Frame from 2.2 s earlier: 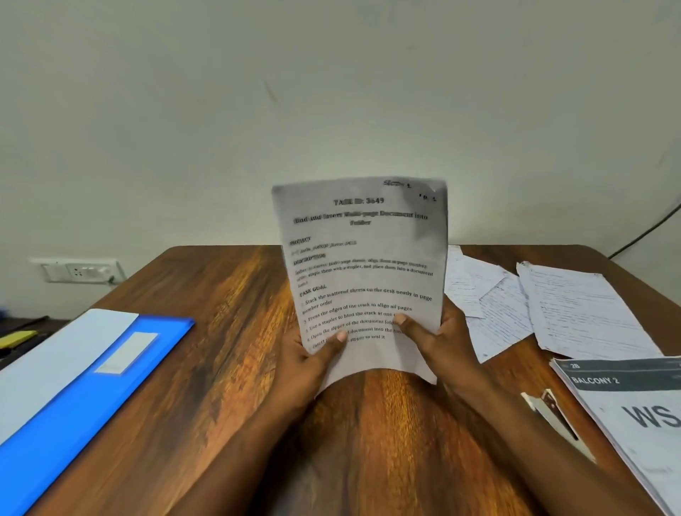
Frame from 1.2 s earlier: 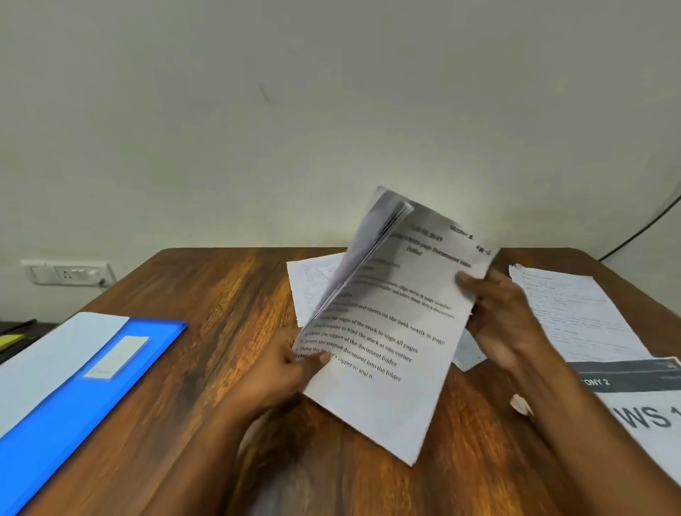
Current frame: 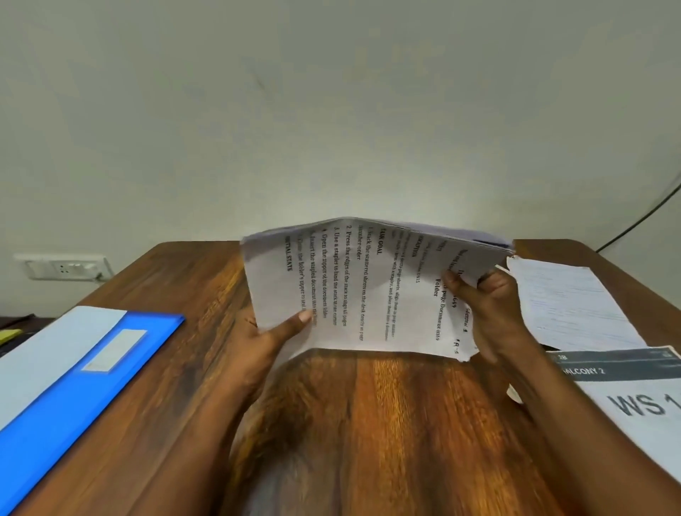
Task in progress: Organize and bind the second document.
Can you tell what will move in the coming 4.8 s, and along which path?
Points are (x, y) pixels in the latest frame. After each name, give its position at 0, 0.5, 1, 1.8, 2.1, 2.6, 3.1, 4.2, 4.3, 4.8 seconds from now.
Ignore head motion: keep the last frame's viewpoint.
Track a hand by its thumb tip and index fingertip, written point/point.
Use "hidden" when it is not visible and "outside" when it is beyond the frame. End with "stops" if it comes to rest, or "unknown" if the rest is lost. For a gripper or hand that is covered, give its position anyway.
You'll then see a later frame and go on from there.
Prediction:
printed document stack: (372, 289) (362, 301) (336, 308) (321, 335) (320, 334) (322, 336) (316, 338) (314, 342) stops
white and metal stapler: (515, 395) (515, 395) (515, 395) (515, 395) (515, 395) (546, 422) (486, 378) (427, 369) (428, 369) (434, 366)
left hand: (307, 319)/(299, 294) (305, 327)/(297, 304) (292, 333)/(278, 319) (406, 370)/(398, 348) (394, 362)/(401, 359) (398, 363)/(405, 361) (393, 353)/(395, 356) (393, 352)/(387, 363) stops
right hand: (445, 274)/(446, 263) (424, 297)/(428, 283) (423, 341)/(422, 333) (415, 349)/(414, 338) (425, 351)/(429, 337) (499, 407)/(538, 386) (455, 359)/(471, 350) (407, 346)/(414, 364) (406, 346)/(414, 365) (413, 343)/(420, 362)

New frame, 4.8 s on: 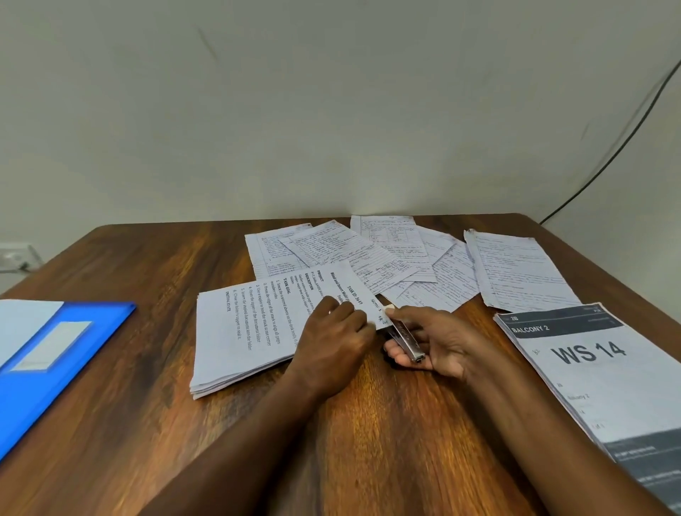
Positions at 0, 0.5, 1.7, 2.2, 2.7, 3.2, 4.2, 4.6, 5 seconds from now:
printed document stack: (285, 321) (287, 322) (286, 325) (286, 326) (297, 329) (304, 331) (380, 355) (370, 335) (411, 337)
white and metal stapler: (402, 334) (402, 335) (434, 344) (454, 341) (474, 338) stops
left hand: (362, 327)/(359, 335) (364, 329)/(363, 337) (367, 332)/(364, 331) (365, 335)/(365, 332) (368, 338)/(369, 340) (384, 337)/(376, 341) (336, 321)/(324, 289) (317, 305)/(313, 296) (344, 303)/(336, 289)
right hand: (382, 314)/(388, 332) (382, 317)/(384, 329) (410, 326)/(436, 331) (411, 300)/(436, 297) (384, 318)/(393, 317) (397, 311)/(410, 308) (457, 274)/(456, 263) (418, 301)/(421, 289) (455, 308)/(454, 300)

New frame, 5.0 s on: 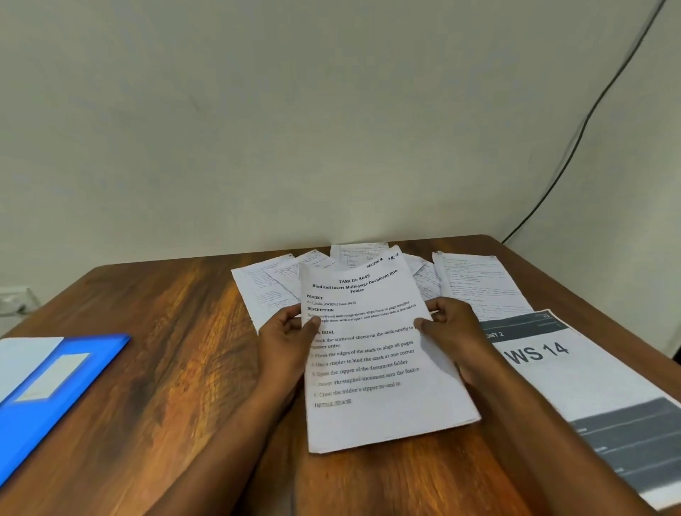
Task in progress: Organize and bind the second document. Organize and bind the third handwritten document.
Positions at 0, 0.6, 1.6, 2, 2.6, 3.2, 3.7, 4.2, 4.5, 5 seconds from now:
printed document stack: (372, 346) (523, 368) (575, 400) (539, 364) stops
handwritten lined sheet, page one: (479, 284) (479, 284) (479, 284) (479, 284) (479, 284) (479, 284) (479, 284) (469, 280) (423, 279) (374, 291)
handwritten sheet with corner dots: (262, 290) (262, 290) (262, 290) (262, 290) (262, 290) (255, 297) (248, 300) (248, 297) (246, 299) (227, 304)
handwritten sheet with diagram: (296, 272) (296, 272) (296, 272) (296, 272) (296, 272) (299, 290) (283, 299) (290, 297) (283, 302) (268, 308)
handwritten sheet with table: (359, 253) (359, 253) (359, 253) (359, 253) (359, 253) (347, 275) (332, 282) (333, 284) (333, 284) (310, 293)
handwritten lined sheet: (407, 267) (407, 267) (407, 267) (407, 267) (407, 267) (387, 271) (375, 277) (377, 278) (370, 278) hidden
handwritten lined sheet: (428, 282) (428, 282) (428, 282) (428, 282) (397, 297) (397, 292) (392, 294) (382, 314) (361, 326) (316, 352)
left hand: (317, 321)/(310, 309) (457, 346)/(458, 342) (513, 375)/(480, 330) (471, 339)/(444, 306) (356, 325)/(331, 292) (311, 316)/(294, 312) (314, 321)/(292, 303) (315, 324)/(297, 305) (303, 336)/(295, 315) (298, 323)/(268, 297)
right hand: (415, 320)/(414, 313) (566, 334)/(562, 323) (613, 357)/(612, 346) (485, 319)/(501, 300) (375, 312)/(393, 283) (336, 332)/(343, 309) (323, 335)/(334, 309) (387, 310)/(417, 300) (359, 316)/(377, 299) (318, 344)/(330, 317)

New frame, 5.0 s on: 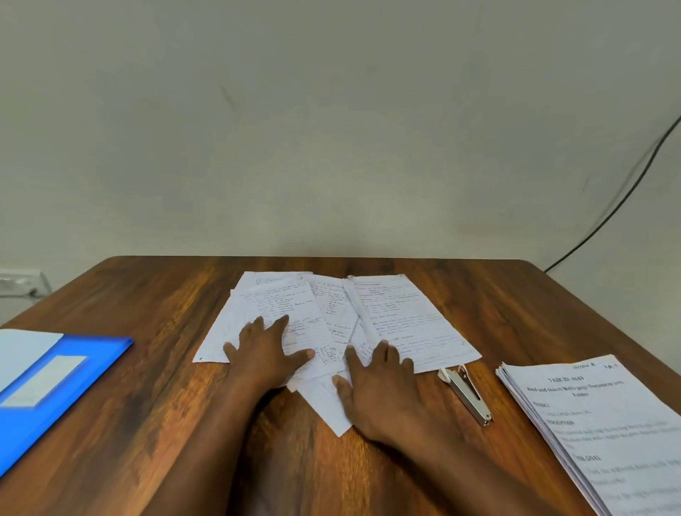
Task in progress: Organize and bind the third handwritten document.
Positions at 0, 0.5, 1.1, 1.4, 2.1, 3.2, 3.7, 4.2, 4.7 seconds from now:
handwritten lined sheet, page one: (406, 321) (363, 338) (359, 396) (360, 409) (353, 403) (343, 389) (330, 400) stops
handwritten lined sheet, page two: hidden (430, 362) (397, 348) stops
handwritten sheet with diagram: (285, 330) (254, 364) (245, 361) (253, 359) (276, 328) stops
handwritten sheet with table: (332, 314) (298, 389) hidden hidden hidden hidden hidden hidden hidden
handwritten lined sheet: (335, 388) (315, 431) (282, 452) (282, 452) (282, 452) hidden hidden hidden hidden
left hand: (315, 346)/(284, 312) (314, 339)/(268, 307) (340, 379)/(306, 321) (340, 366)/(317, 315) (299, 339)/(302, 313) (296, 329)/(296, 312) (280, 330)/(233, 309) (280, 330)/(235, 302) (325, 309)/(318, 296)
right hand: (337, 375)/(352, 343) (313, 418)/(328, 383) (330, 358)/(333, 337) (337, 364)/(340, 339) (375, 331)/(393, 315) (387, 321)/(387, 314) (376, 336)/(371, 330) (373, 339)/(371, 331) (367, 338)/(364, 332)

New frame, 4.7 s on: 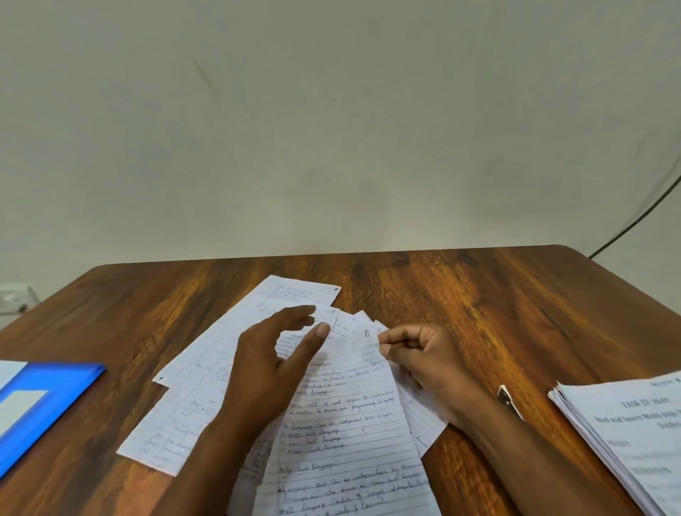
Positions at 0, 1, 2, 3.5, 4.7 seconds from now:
handwritten lined sheet, page one: (340, 426) (336, 407) (322, 416) (313, 398) (315, 410)
handwritten lined sheet, page two: (420, 415) (420, 415) (430, 412) (507, 389) (451, 430)
left hand: (322, 325)/(316, 305) (307, 342)/(304, 327) (301, 352)/(298, 344) (293, 342)/(287, 336) (291, 344)/(290, 334)
right hand: (380, 353)/(376, 346) (388, 337)/(389, 338) (448, 401)/(450, 381) (494, 265)/(489, 268) (420, 299)/(409, 308)

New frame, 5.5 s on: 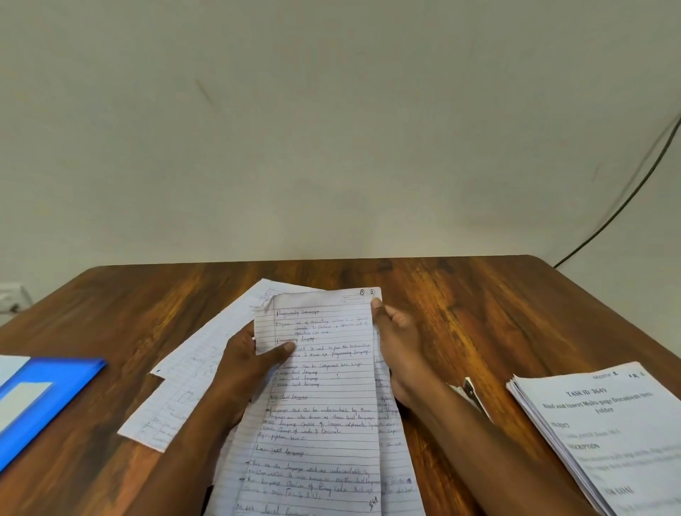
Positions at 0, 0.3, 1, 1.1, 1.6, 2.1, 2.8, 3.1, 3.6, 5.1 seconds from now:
handwritten lined sheet, page one: (314, 404) (320, 405) (326, 406) (326, 405) (322, 406) (316, 415) (333, 432) (333, 439) (336, 452) (292, 456)
left hand: (295, 342)/(285, 325) (296, 342)/(286, 326) (299, 336)/(288, 318) (297, 335)/(289, 319) (288, 332)/(292, 329) (291, 339)/(293, 334) (296, 343)/(275, 306) (321, 348)/(316, 329) (322, 344)/(323, 335) (281, 351)/(283, 349)
right hand: (374, 303)/(355, 312) (351, 322)/(354, 310) (354, 336)/(345, 328) (354, 335)/(345, 328) (350, 342)/(339, 331) (369, 327)/(369, 322) (358, 340)/(360, 330) (350, 348)/(351, 335) (342, 354)/(341, 340) (339, 340)/(355, 342)

